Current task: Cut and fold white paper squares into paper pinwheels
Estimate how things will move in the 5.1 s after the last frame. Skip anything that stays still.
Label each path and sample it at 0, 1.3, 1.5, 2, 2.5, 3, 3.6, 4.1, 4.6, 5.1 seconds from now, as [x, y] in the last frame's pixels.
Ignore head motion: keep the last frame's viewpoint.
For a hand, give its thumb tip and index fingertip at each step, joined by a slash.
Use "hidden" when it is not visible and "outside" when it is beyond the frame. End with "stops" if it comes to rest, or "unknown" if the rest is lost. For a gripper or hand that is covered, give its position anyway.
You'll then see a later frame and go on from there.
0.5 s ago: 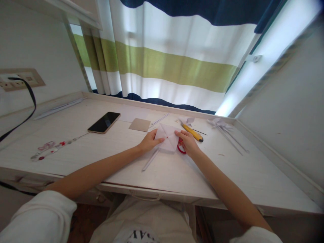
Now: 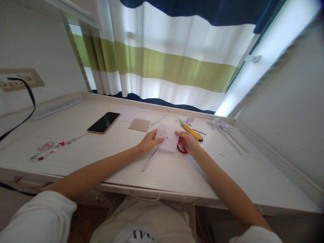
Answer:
creased white paper square: [168, 138] [170, 128] [171, 126] [166, 127] [164, 124] [160, 123] [163, 123] [156, 119] [153, 118] [153, 118]
red-handled scissors: [181, 145] [181, 145] [181, 145] [181, 145] [185, 142] [180, 127] [177, 121] [173, 126] [179, 128] [177, 140]
left hand: [167, 140]/[167, 133] [166, 124]/[164, 124] [163, 119]/[166, 124] [169, 129]/[171, 134] [165, 125]/[163, 136] [162, 126]/[158, 134] [166, 130]/[161, 137] [161, 125]/[157, 132] stops

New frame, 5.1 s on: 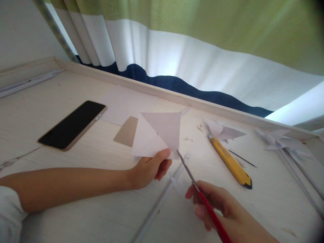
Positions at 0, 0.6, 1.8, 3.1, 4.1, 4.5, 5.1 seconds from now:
creased white paper square: [157, 134] [156, 133] [163, 137] [163, 137] [164, 137] [163, 138] [165, 136]
left hand: [167, 149]/[161, 176] [166, 149]/[161, 175] [171, 154]/[165, 180] [172, 154]/[170, 178] [173, 154]/[166, 181] [174, 158]/[171, 178] [174, 156]/[171, 178]
right hand: [191, 206]/[187, 192] [189, 203]/[189, 205] [192, 196]/[187, 200] [191, 194]/[187, 204] [192, 194]/[190, 207] [191, 193]/[190, 207] [191, 192]/[188, 206]

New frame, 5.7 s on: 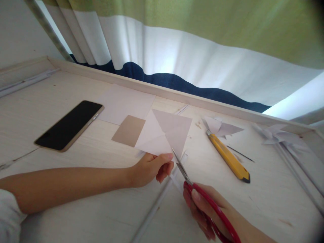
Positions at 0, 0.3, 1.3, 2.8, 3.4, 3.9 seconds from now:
red-handled scissors: [195, 189] [194, 190] [193, 190] [194, 195] stops
left hand: [172, 155]/[164, 179] [172, 155]/[164, 181] [171, 154]/[165, 178] [175, 161]/[161, 186] [171, 158]/[160, 184] [173, 157]/[161, 185]
right hand: [189, 190]/[186, 204] [189, 191]/[190, 208] [187, 192]/[190, 208] [186, 199]/[187, 216] [187, 202]/[191, 220] [188, 201]/[189, 216]

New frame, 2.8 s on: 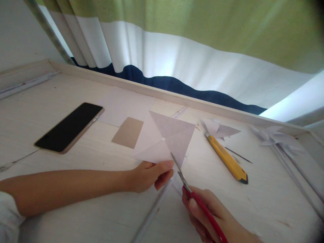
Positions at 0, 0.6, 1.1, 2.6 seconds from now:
left hand: [174, 162]/[160, 187] [170, 159]/[160, 185] [172, 158]/[160, 186] [176, 166]/[155, 192]

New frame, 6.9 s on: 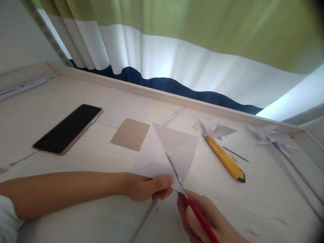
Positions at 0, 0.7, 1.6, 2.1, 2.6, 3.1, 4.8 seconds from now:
creased white paper square: [166, 153] [157, 138] [189, 154] [183, 156] [163, 136] [163, 133] [163, 137]
red-handled scissors: hidden hidden [239, 170] [223, 182] [210, 191] [198, 205] [201, 211]
left hand: [176, 178]/[156, 200] [168, 161]/[150, 181] [193, 230]/[177, 206] [194, 209]/[175, 209] [178, 166]/[167, 191] [179, 164]/[169, 190] [181, 170]/[172, 198]

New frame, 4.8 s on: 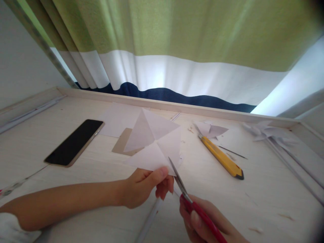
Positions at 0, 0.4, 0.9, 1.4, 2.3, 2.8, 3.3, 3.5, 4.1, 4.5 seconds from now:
creased white paper square: [155, 141] [155, 141] [155, 142] [154, 141] [162, 149] stops
left hand: [171, 168]/[166, 195] [171, 169]/[166, 196] [171, 168]/[167, 195] [171, 167]/[165, 196] [178, 179]/[170, 209] [178, 179]/[168, 210] stops

